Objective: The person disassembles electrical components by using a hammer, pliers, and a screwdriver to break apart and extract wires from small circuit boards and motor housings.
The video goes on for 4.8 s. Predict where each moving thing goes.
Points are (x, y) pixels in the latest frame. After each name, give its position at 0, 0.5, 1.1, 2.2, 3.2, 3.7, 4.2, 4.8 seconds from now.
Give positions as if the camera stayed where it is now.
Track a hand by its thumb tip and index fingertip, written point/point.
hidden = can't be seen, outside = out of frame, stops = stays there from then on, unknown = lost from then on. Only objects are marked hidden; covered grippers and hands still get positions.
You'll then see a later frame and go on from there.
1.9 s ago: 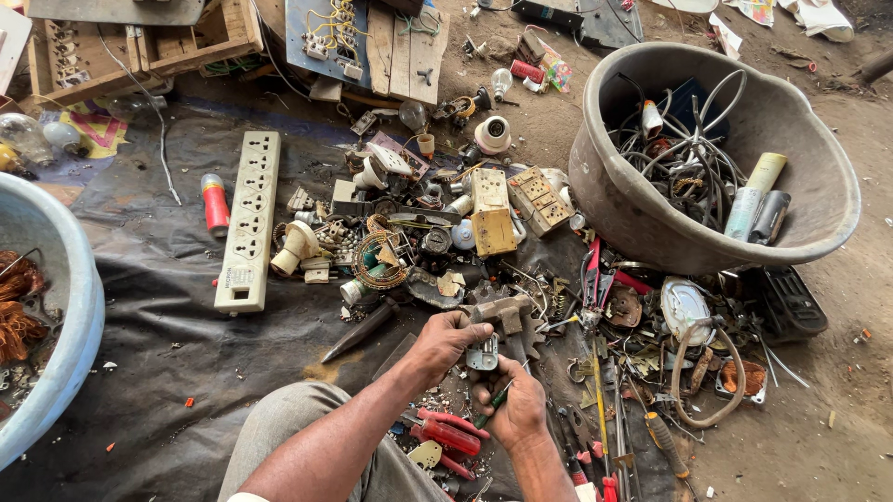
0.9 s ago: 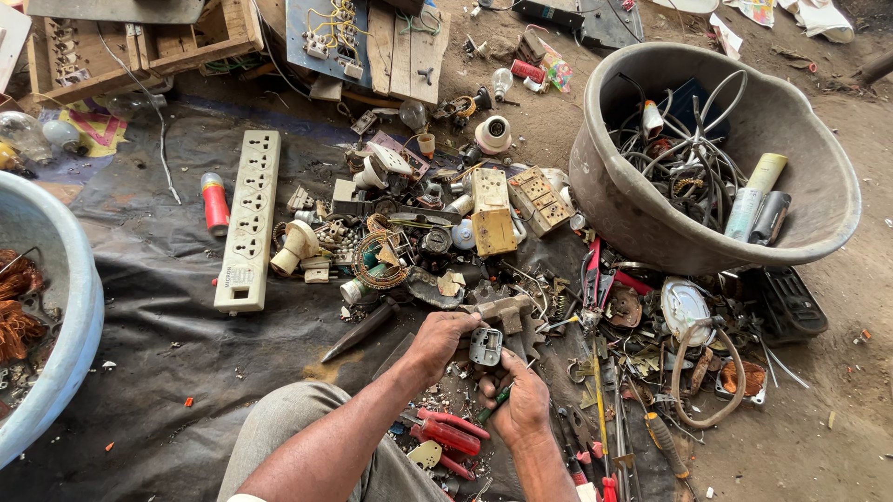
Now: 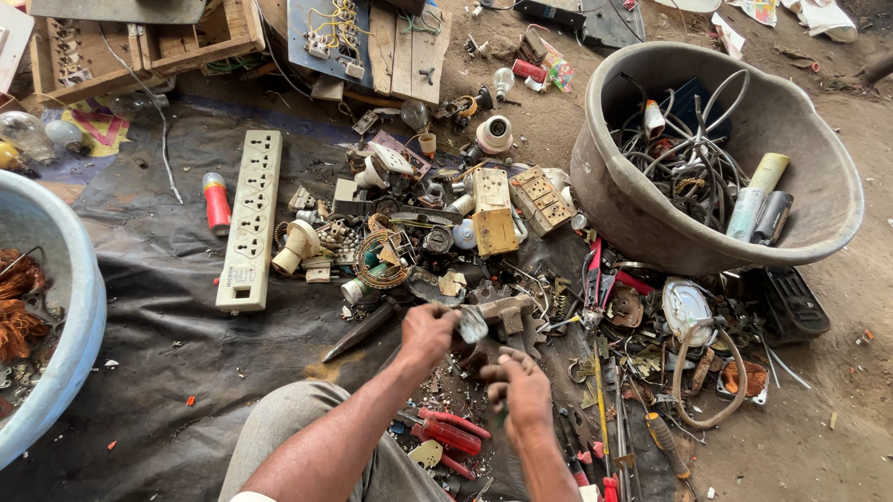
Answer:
small grey metal housing: (470, 325) (453, 308) (453, 311) (459, 313) (462, 321) (464, 318) (464, 316) (458, 311)
hammer with dark metal handle: (515, 336) (515, 348) (530, 356) (522, 357) (490, 345) (494, 342) (496, 345) (515, 347)
green-handled screwdriver: (498, 404) (468, 390) stops
left hand: (457, 315)/(456, 318) (446, 310)/(444, 310) (452, 325)/(440, 298) (451, 318)/(446, 303) (452, 317)/(447, 312) (451, 315)/(445, 305) (450, 313)/(450, 301) (457, 307)/(456, 313)
right hand: (509, 357)/(502, 349) (504, 386)/(538, 361) (515, 377)/(518, 381) (501, 372)/(503, 379) (488, 375)/(499, 375) (498, 369)/(504, 372) (494, 375)/(496, 380) (515, 366)/(506, 380)

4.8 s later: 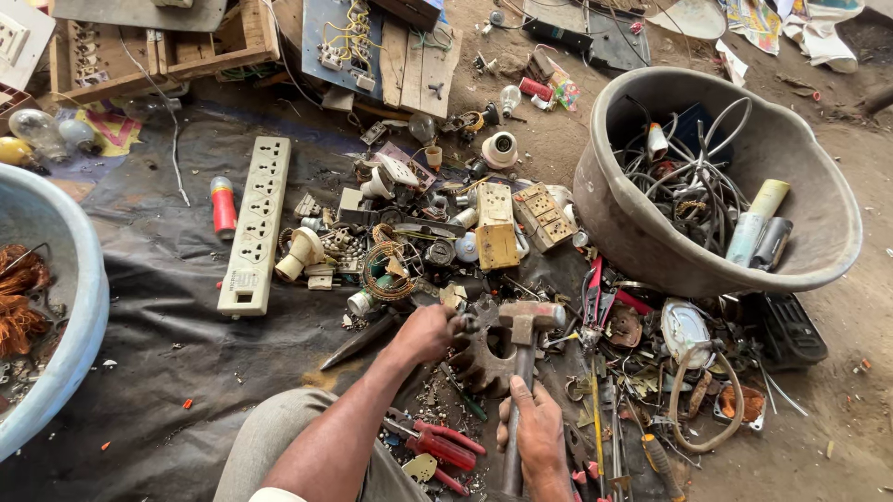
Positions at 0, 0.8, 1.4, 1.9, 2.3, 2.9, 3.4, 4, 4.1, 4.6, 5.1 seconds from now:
small grey metal housing: (462, 322) (473, 324) (471, 321) (477, 328) (506, 361) (445, 298) (467, 318) (467, 326) (469, 326) (468, 335) (476, 311)
hammer with dark metal handle: (523, 363) (507, 358) (505, 350) (504, 386) (534, 348) (534, 348) (536, 358) (518, 354) (524, 352) (511, 367) (508, 384)
left hand: (461, 318)/(459, 324) (454, 323)/(451, 335) (453, 325)/(453, 334) (472, 324)/(480, 337) (499, 367)/(502, 372) (444, 301)/(451, 314) (471, 319)/(466, 333) (467, 319)/(457, 338) (463, 321)/(454, 341) (458, 322)/(449, 338) (462, 309)/(472, 310)
right hand: (518, 380)/(508, 393) (503, 387)/(514, 380) (506, 387)/(508, 384) (484, 410)/(495, 423) (517, 365)/(506, 363) (546, 376)/(572, 353) (527, 385)/(532, 402) (520, 382)/(507, 400) (526, 382)/(509, 395) (512, 390)/(502, 405) (490, 394)/(492, 420)

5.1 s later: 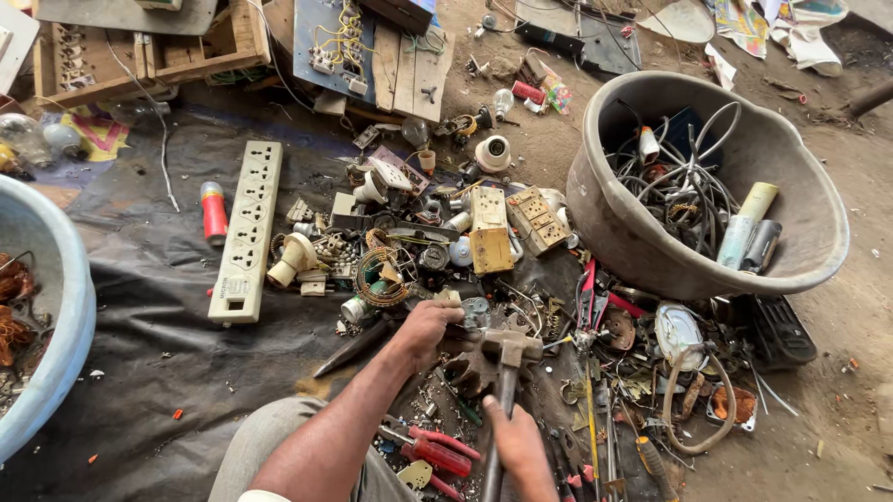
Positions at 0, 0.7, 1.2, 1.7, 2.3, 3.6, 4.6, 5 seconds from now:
small grey metal housing: (474, 312) (497, 392) hidden hidden hidden hidden hidden hidden
round copper coil assembly: (382, 276) (396, 263) (382, 282) (403, 268) (448, 313) (508, 357) stops
left hand: (460, 310)/(470, 312) (409, 254)/(415, 257) (363, 237)/(354, 229) (435, 285)/(399, 251) (426, 314)/(454, 295) (499, 355)/(503, 359) (498, 349)/(503, 363) (498, 352)/(499, 368)
right hand: (487, 396)/(489, 421) (507, 389)/(498, 389) (507, 426)/(513, 403) (499, 409)/(506, 397) (488, 406)/(494, 394) (516, 386)/(537, 360) (525, 385)/(532, 360) (531, 382)/(526, 363)

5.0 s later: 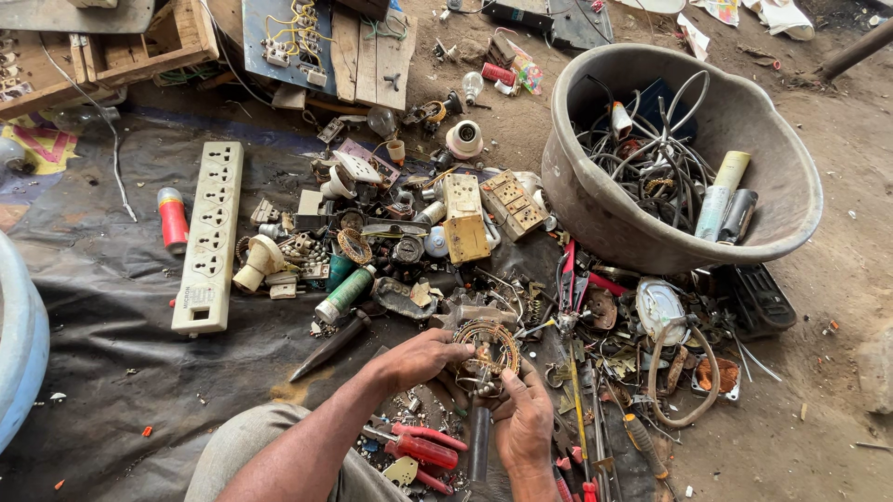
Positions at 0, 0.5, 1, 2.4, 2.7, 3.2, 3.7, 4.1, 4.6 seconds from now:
hammer with dark metal handle: (480, 402) (480, 402) (480, 402) (480, 402) (480, 402) (520, 359) (480, 374) (495, 364) (476, 367)
round copper coil assembly: (486, 353) (488, 357) (488, 359) (486, 355) (446, 345) (452, 343) stops
left hand: (473, 346)/(477, 361) (475, 357)/(484, 349) (475, 360)/(487, 353) (468, 356)/(468, 328) (435, 336)/(420, 329) (438, 321)/(428, 335) (443, 322)/(429, 332) (441, 322)/(427, 333) (426, 325)/(418, 331)
right hand: (510, 374)/(505, 354) (502, 384)/(510, 351) (501, 388)/(509, 352) (498, 372)/(512, 342) (471, 397)/(498, 378) (520, 405)/(550, 374) (502, 421)/(522, 382) (519, 407)/(541, 377) (500, 413)/(520, 376)

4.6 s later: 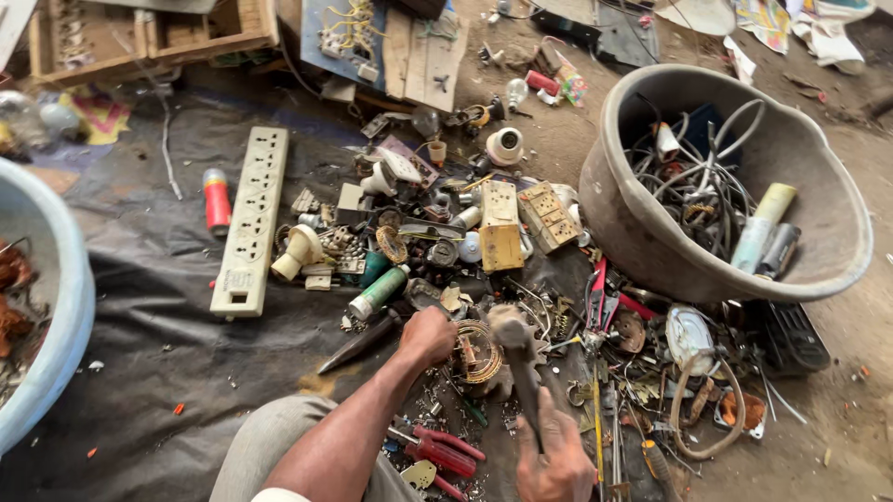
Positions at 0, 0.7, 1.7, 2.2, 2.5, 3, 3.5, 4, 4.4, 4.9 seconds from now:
hammer with dark metal handle: (523, 376) (539, 379) (556, 393) (575, 393) (560, 370) (540, 362) (542, 384) (551, 386) (562, 389) (562, 389)
round copper coil assembly: (476, 353) (468, 347) (495, 322) (499, 329) (495, 324) (492, 320) (482, 310) (513, 348) (514, 356) (505, 347)
left hand: (452, 325)/(442, 330) (459, 320)/(460, 319) (465, 332)/(476, 332) (473, 378)/(478, 363) (489, 364)/(482, 365) (468, 318)/(487, 276) (469, 301)/(467, 299) (502, 359)/(501, 342) (509, 361)/(503, 334) (490, 341)/(482, 321)
right hand: (524, 422)/(547, 387) (516, 433)/(543, 401) (512, 423)/(529, 406) (531, 418)/(546, 404) (525, 418)/(562, 389) (514, 415)/(547, 385) (511, 408)/(530, 393) (533, 388)/(537, 360) (532, 399)/(535, 364) (527, 393)/(538, 360)

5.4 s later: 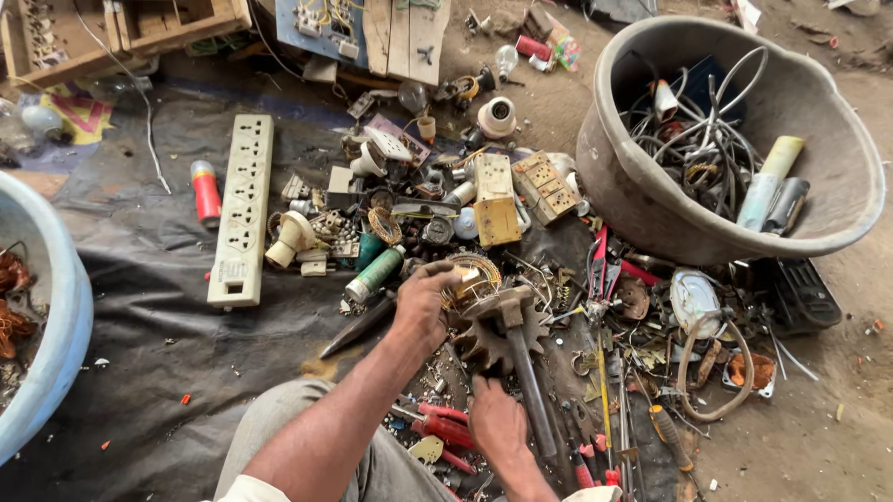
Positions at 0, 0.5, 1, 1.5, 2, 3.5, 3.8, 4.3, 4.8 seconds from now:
green-handled screwdriver: (498, 370) (516, 353) (504, 354) stops
round copper coil assembly: (472, 283) (482, 298) (489, 307) (493, 308) (497, 311) (496, 311) (496, 312) (494, 315) (490, 314)
left hand: (457, 277)/(448, 262) (471, 286)/(470, 275) (481, 302)/(477, 288) (483, 301)/(483, 288) (488, 307)/(490, 293) (485, 302)/(484, 290) (487, 310)/(490, 298) stops
right hand: (471, 397)/(478, 389) (516, 366)/(505, 359) (507, 362)/(494, 356) (522, 359)/(494, 360) (511, 364)/(493, 365) (509, 359)/(491, 354) (509, 364)/(494, 358) (507, 364)/(506, 353) (510, 359)/(510, 359)

